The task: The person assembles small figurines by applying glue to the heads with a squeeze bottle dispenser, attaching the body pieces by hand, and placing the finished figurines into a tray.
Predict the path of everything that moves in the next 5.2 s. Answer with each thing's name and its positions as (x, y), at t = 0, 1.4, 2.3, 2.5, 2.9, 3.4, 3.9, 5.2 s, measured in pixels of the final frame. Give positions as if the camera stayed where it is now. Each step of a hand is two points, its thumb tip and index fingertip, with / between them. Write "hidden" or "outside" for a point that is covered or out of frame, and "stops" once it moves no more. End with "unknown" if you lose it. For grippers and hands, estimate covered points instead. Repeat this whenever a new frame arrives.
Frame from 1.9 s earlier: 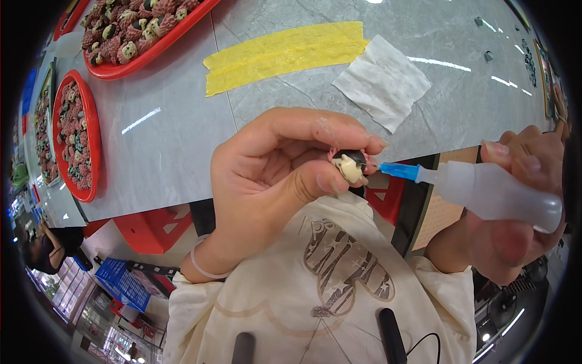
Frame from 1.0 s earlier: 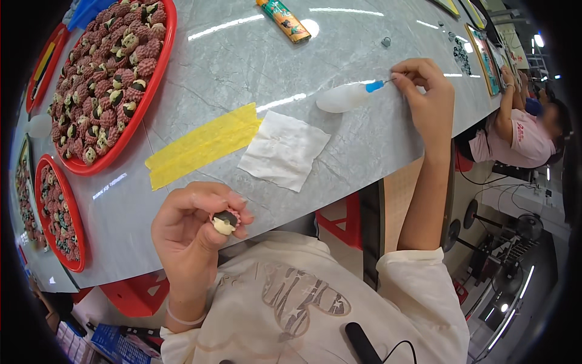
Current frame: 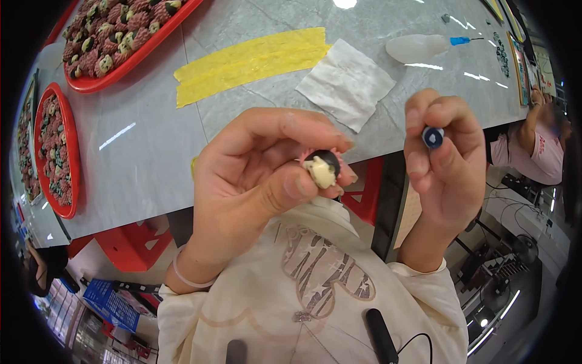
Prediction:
glue squeeze bottle with blue needle tip: (422, 47) (422, 47) (422, 47) (422, 47) (422, 47) outside (436, 13) (450, 132)
pink-haired figurine head: (321, 168) (258, 164) hidden hidden hidden hidden hidden hidden
pink-haired figurine head: hidden hidden hidden hidden (77, 18) (136, 59) (275, 161) (309, 159)
left hand: (318, 177)/(313, 124) (271, 192)/(275, 124) (48, 117)/(46, 100) unknown
right hand: (453, 145)/(427, 113) (336, 184)/(332, 152) (398, 123)/(391, 114) (423, 115)/(416, 105) (463, 66)/(467, 43) (331, 20)/outside (439, 39)/(424, 21) (504, 146)/(454, 88)

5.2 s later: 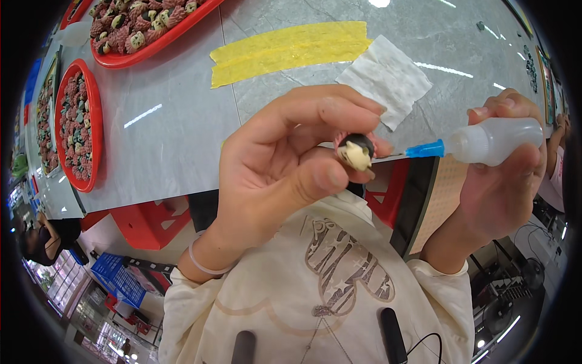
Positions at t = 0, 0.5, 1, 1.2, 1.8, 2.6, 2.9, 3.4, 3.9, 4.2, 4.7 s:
glue squeeze bottle with blue needle tip: (491, 141) (485, 204) (523, 156) (464, 48) (450, 37) stops
pink-haired figurine head: (356, 151) (354, 156) (354, 143) (354, 139) (339, 131) (379, 173) (370, 185) (370, 172) (373, 175) (369, 195) (396, 144)
small blue-grey figurine body: (480, 26) (480, 26) (480, 26) (480, 26) (474, 52) (412, 179) (395, 189) (398, 176) (400, 186) (385, 219) (379, 167)
left hand: (339, 158)/(351, 103) (349, 168)/(344, 112) (355, 161)/(347, 109) (346, 153)/(349, 114) (327, 138)/(324, 103) (379, 196)/(359, 124) (369, 228)/(347, 158) (365, 213)/(353, 145) (380, 213)/(349, 112) (370, 221)/(337, 87) (363, 162)/(347, 118)
right hand: (534, 162)/(491, 98) (531, 215)/(522, 133) (535, 174)/(532, 126) (458, 72)/(485, 47) (496, 45)/(492, 38) (412, 227)/(445, 173) (379, 209)/(426, 190) (383, 208)/(422, 169) (391, 227)/(423, 163) (388, 269)/(366, 148) (360, 183)/(422, 115)

